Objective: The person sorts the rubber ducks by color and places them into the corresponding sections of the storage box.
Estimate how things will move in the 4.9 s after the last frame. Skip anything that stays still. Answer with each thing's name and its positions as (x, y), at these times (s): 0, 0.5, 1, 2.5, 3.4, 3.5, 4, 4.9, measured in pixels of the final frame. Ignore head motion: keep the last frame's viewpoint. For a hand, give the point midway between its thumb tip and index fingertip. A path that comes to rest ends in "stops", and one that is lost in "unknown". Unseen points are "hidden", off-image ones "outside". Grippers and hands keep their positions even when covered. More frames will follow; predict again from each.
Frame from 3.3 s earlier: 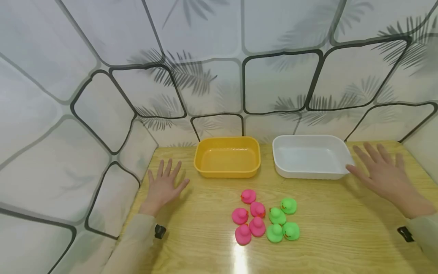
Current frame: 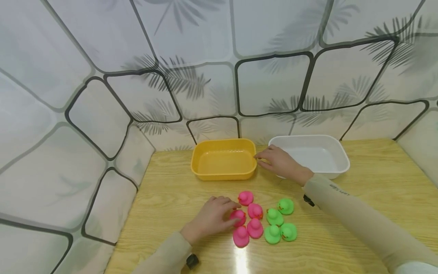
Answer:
pink rubber duck: (238, 218) (238, 218) (235, 215) (212, 166) (202, 151) (201, 151) (204, 149) (207, 151)
left hand: (240, 214) (240, 215) (237, 212) (212, 164) (204, 148) (205, 147) (208, 145) (210, 147)

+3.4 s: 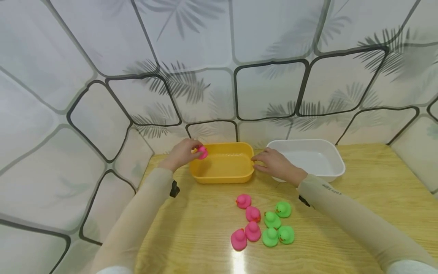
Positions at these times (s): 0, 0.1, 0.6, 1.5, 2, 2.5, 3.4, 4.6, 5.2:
pink rubber duck: (202, 152) (202, 152) (205, 150) (207, 152) (236, 172) stops
left hand: (203, 151) (204, 150) (207, 148) (208, 150) (210, 153) (215, 167) (233, 201) (243, 232) (242, 237)

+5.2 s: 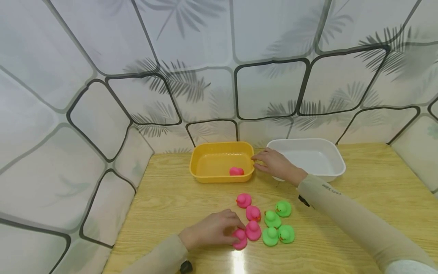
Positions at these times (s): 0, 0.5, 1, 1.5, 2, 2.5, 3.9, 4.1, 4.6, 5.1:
pink rubber duck: (240, 239) (237, 238) (232, 228) (226, 216) (221, 199) (213, 185) (202, 151) (201, 148) (204, 147) (205, 147)
left hand: (242, 236) (239, 234) (234, 224) (228, 211) (222, 195) (214, 182) (203, 146) (201, 144) (203, 143) (205, 143)

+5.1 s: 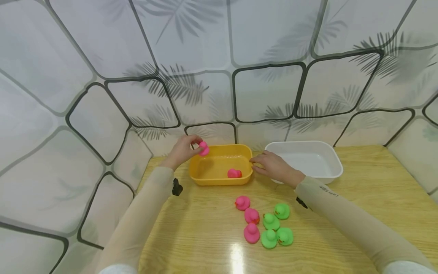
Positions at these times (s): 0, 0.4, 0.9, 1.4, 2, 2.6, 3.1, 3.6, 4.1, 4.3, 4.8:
pink rubber duck: (203, 148) (201, 161) stops
left hand: (204, 145) (204, 147) (204, 154) (209, 162) (220, 178) (230, 194) (238, 205) (247, 219) (252, 227) (252, 229) (253, 231)

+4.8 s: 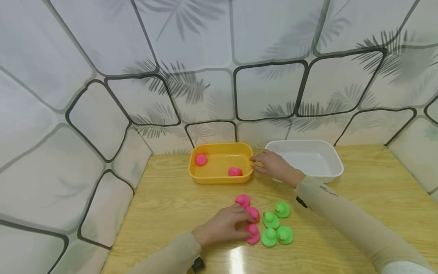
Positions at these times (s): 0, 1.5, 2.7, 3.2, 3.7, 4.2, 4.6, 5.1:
pink rubber duck: (253, 234) (241, 222) (219, 177) (212, 163) (210, 159) (215, 168) stops
left hand: (253, 230) (244, 218) (220, 173) (213, 161) (211, 156) (211, 157) (213, 163) (220, 174)

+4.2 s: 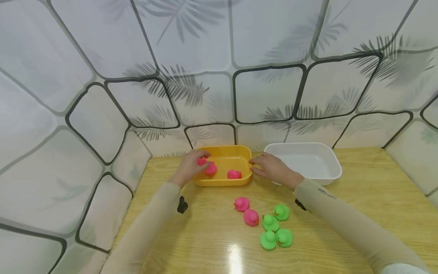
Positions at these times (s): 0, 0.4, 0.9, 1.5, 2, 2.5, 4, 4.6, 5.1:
pink rubber duck: (251, 218) (251, 218) (251, 218) (251, 218) (251, 218) (251, 218) (248, 223) (239, 217) (228, 205)
left hand: (211, 159) (212, 165) (219, 177) (231, 196) (242, 209) (251, 217) (252, 224) (242, 215) (230, 204)

